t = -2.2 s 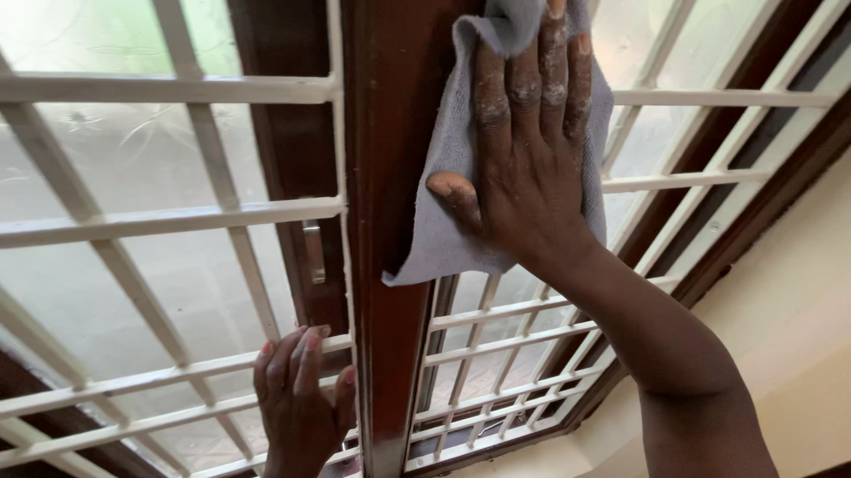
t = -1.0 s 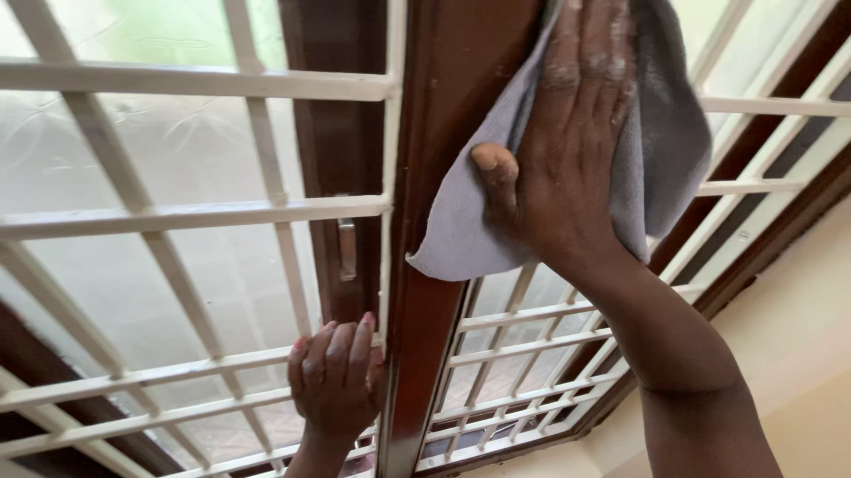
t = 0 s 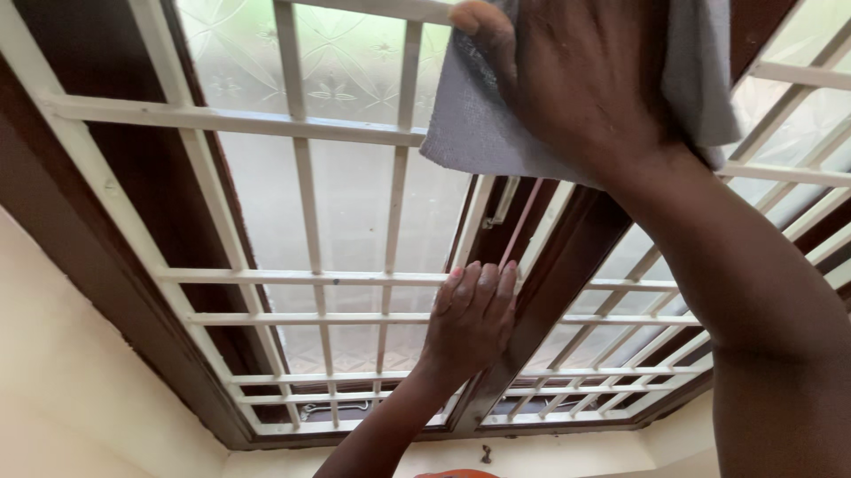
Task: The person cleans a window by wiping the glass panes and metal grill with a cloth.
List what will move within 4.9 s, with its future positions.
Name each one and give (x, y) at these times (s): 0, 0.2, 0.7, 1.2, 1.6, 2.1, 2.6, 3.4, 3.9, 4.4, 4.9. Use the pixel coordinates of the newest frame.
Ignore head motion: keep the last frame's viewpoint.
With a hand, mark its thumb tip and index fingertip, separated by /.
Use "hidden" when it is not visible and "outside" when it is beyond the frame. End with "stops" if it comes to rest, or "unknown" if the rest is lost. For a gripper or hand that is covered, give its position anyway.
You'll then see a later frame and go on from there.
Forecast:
grey cleaning cloth: (578, 80) (467, 91) (507, 158) (651, 143) (833, 141) (746, 144) outside (850, 161) outside (687, 164) (643, 118)
left hand: (512, 302)/(510, 265) (504, 303)/(503, 268) (527, 322)/(527, 283) (511, 307)/(509, 271) (572, 395)/(583, 354) (730, 466)/(746, 425) (714, 463)/(732, 422) (581, 283)/(580, 250) (564, 275)/(555, 245) (575, 282)/(564, 259) (574, 282)/(565, 259)
right hand: (476, 56)/outside (339, 84)/(377, 8) (346, 189)/(352, 62) (532, 175)/(541, 50) (789, 102)/outside (656, 149)/(725, 63) (735, 113)/(815, 26) (807, 114)/outside (850, 151)/outside (567, 173)/(657, 83) (548, 78)/outside

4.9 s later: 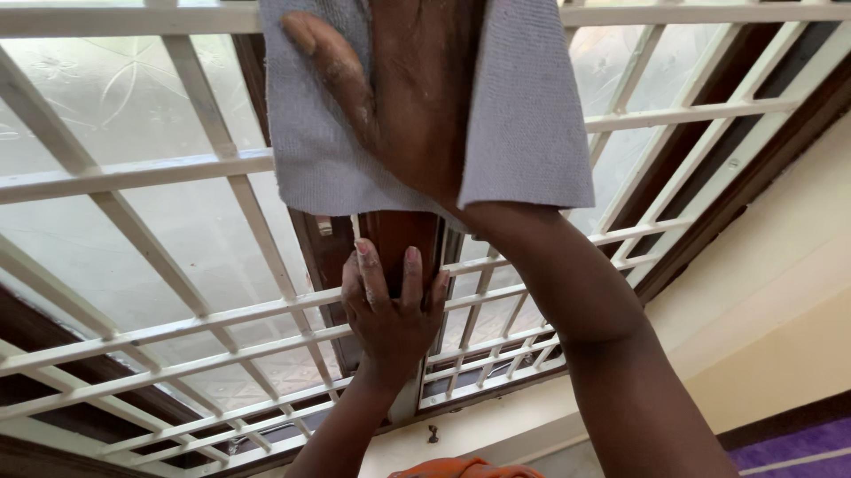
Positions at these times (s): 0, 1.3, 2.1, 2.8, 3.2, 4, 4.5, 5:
grey cleaning cloth: (425, 100) (439, 150) (435, 247) (449, 218) (438, 216) (438, 150) (406, 189) (382, 175)
left hand: (441, 268)/(410, 250) (465, 303)/(464, 276) (463, 317)/(461, 291) (457, 327)/(460, 305) (425, 338)/(418, 327) (307, 155)/(305, 111) (300, 149)/(298, 98) (260, 156)/(213, 109)
right hand: (307, 70)/outside (351, 186)/(384, 68) (369, 276)/(370, 195) (409, 258)/(426, 184) (387, 259)/(422, 177) (369, 153)/(387, 39) (344, 236)/(351, 150) (328, 189)/(350, 119)

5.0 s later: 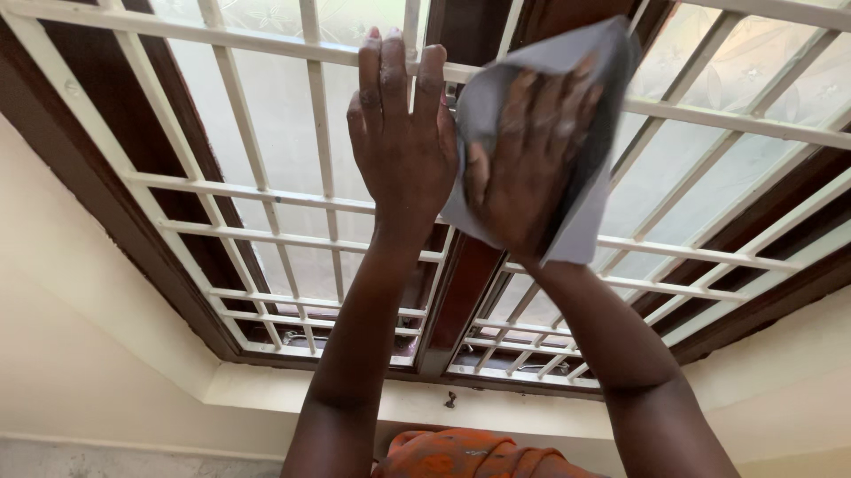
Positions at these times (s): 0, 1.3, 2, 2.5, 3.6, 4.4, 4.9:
grey cleaning cloth: (539, 143) (517, 174) (506, 157) (604, 110) (545, 101) (475, 170) (449, 196)
left hand: (442, 96)/(430, 43) (470, 117)/(455, 56) (475, 126)/(468, 70) (521, 272)/(536, 246) (588, 96)/(590, 23) unknown
right hand: (483, 142)/(533, 84) (471, 157)/(522, 103) (430, 153)/(472, 68) (585, 37)/outside (678, 113)/(635, 7) (562, 202)/(579, 203) (551, 199)/(559, 214)

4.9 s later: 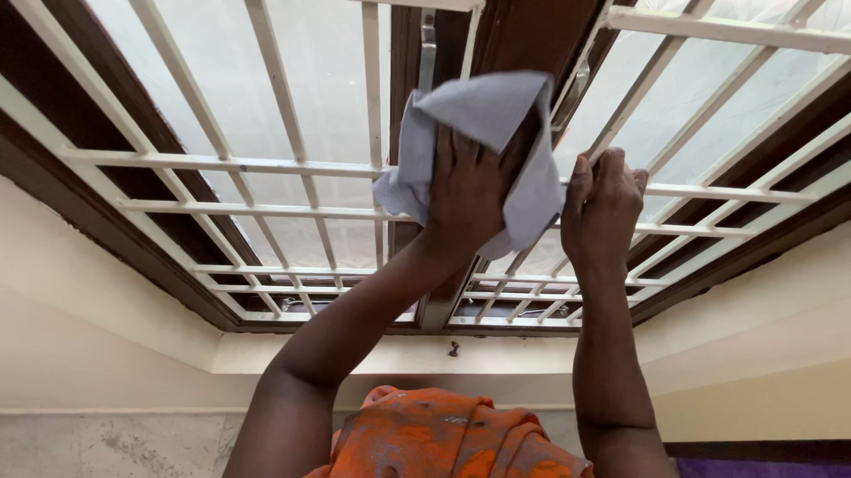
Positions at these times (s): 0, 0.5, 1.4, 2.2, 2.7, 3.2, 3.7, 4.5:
grey cleaning cloth: (472, 159) (478, 107) (464, 142) (475, 174) (479, 229) (291, 213) (392, 187) (314, 199)
left hand: (534, 162)/(531, 106) (561, 90)/(554, 24) (546, 138)/(552, 79) (526, 189)/(534, 152) (511, 234)/(510, 208) (382, 183)/(339, 150) (428, 178)/(395, 143) (350, 160)/(310, 131)
right hand: (582, 157)/(590, 173) (575, 168)/(585, 183) (585, 164)/(588, 173) (591, 164)/(592, 170) (595, 163)/(597, 173) (568, 163)/(569, 172) (585, 170)/(582, 169) (577, 174)/(586, 168)

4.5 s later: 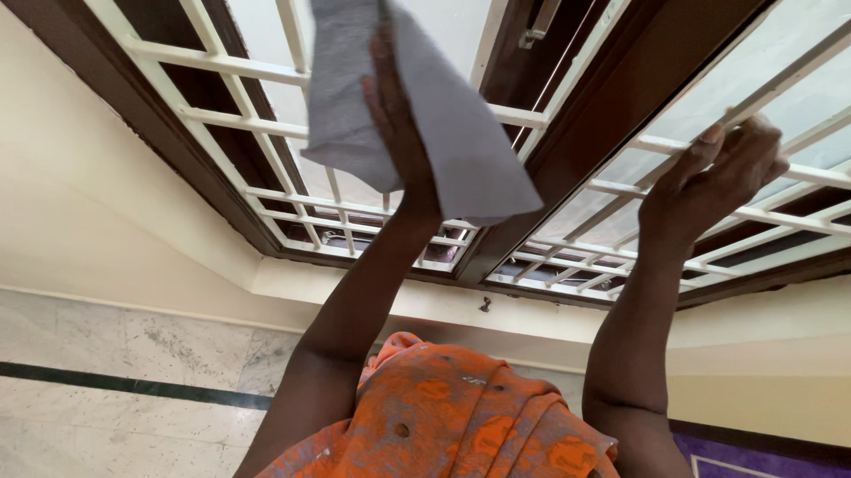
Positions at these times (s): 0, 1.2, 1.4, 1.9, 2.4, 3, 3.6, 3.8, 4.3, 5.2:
grey cleaning cloth: (406, 119) (397, 90) (381, 91) (363, 99) (382, 122) (396, 110) (418, 125) (493, 130) (479, 118) (446, 181)
left hand: (450, 81)/(424, 36) (414, 103)/(354, 42) (406, 98)/(348, 44) (407, 108)/(354, 57) (474, 126)/(426, 86) (473, 109)/(414, 60) (474, 121)/(420, 66) (492, 137)/(441, 73) (469, 102)/(410, 43) (448, 165)/(411, 121)
right hand: (720, 138)/(724, 134) (451, 135)/(525, 82) (433, 152)/(501, 96) (485, 113)/(501, 113) (535, 178)/(529, 187) (464, 194)/(486, 203) (542, 159)/(547, 160) (630, 136)/(642, 130) (508, 84)/(596, 30) (475, 180)/(500, 147)

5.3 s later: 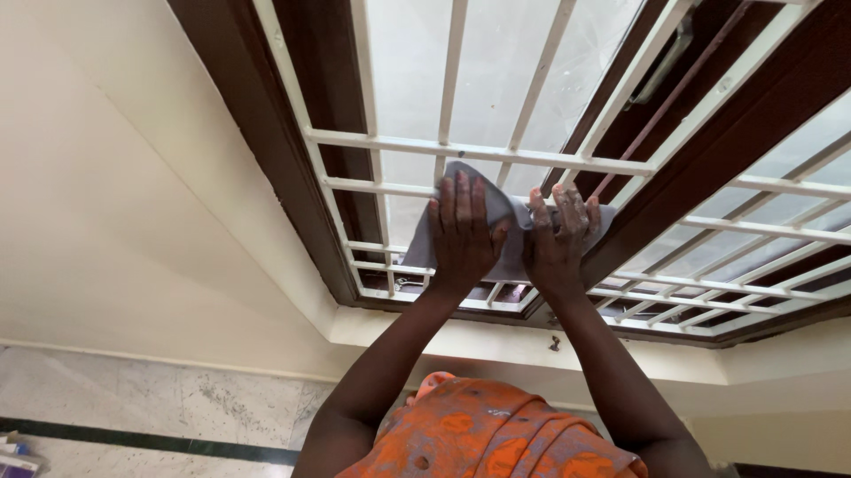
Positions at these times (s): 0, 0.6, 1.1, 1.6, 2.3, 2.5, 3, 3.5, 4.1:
grey cleaning cloth: (503, 228) (527, 228) (465, 229) (396, 213) (493, 215) (478, 213) (464, 215) (433, 198) (525, 223)
left hand: (506, 217)/(473, 182) (510, 213)/(479, 191) (450, 232)/(437, 200) (371, 214)/(335, 184) (503, 228)/(478, 201) (489, 226)/(469, 201) (439, 228)/(413, 202) (429, 219)/(404, 185) (518, 239)/(487, 205)
right hand: (526, 220)/(537, 196) (565, 204)/(572, 201) (475, 238)/(484, 218) (431, 223)/(428, 208) (512, 227)/(514, 208) (495, 232)/(496, 206) (506, 228)/(505, 221) (456, 213)/(451, 198) (546, 222)/(549, 218)

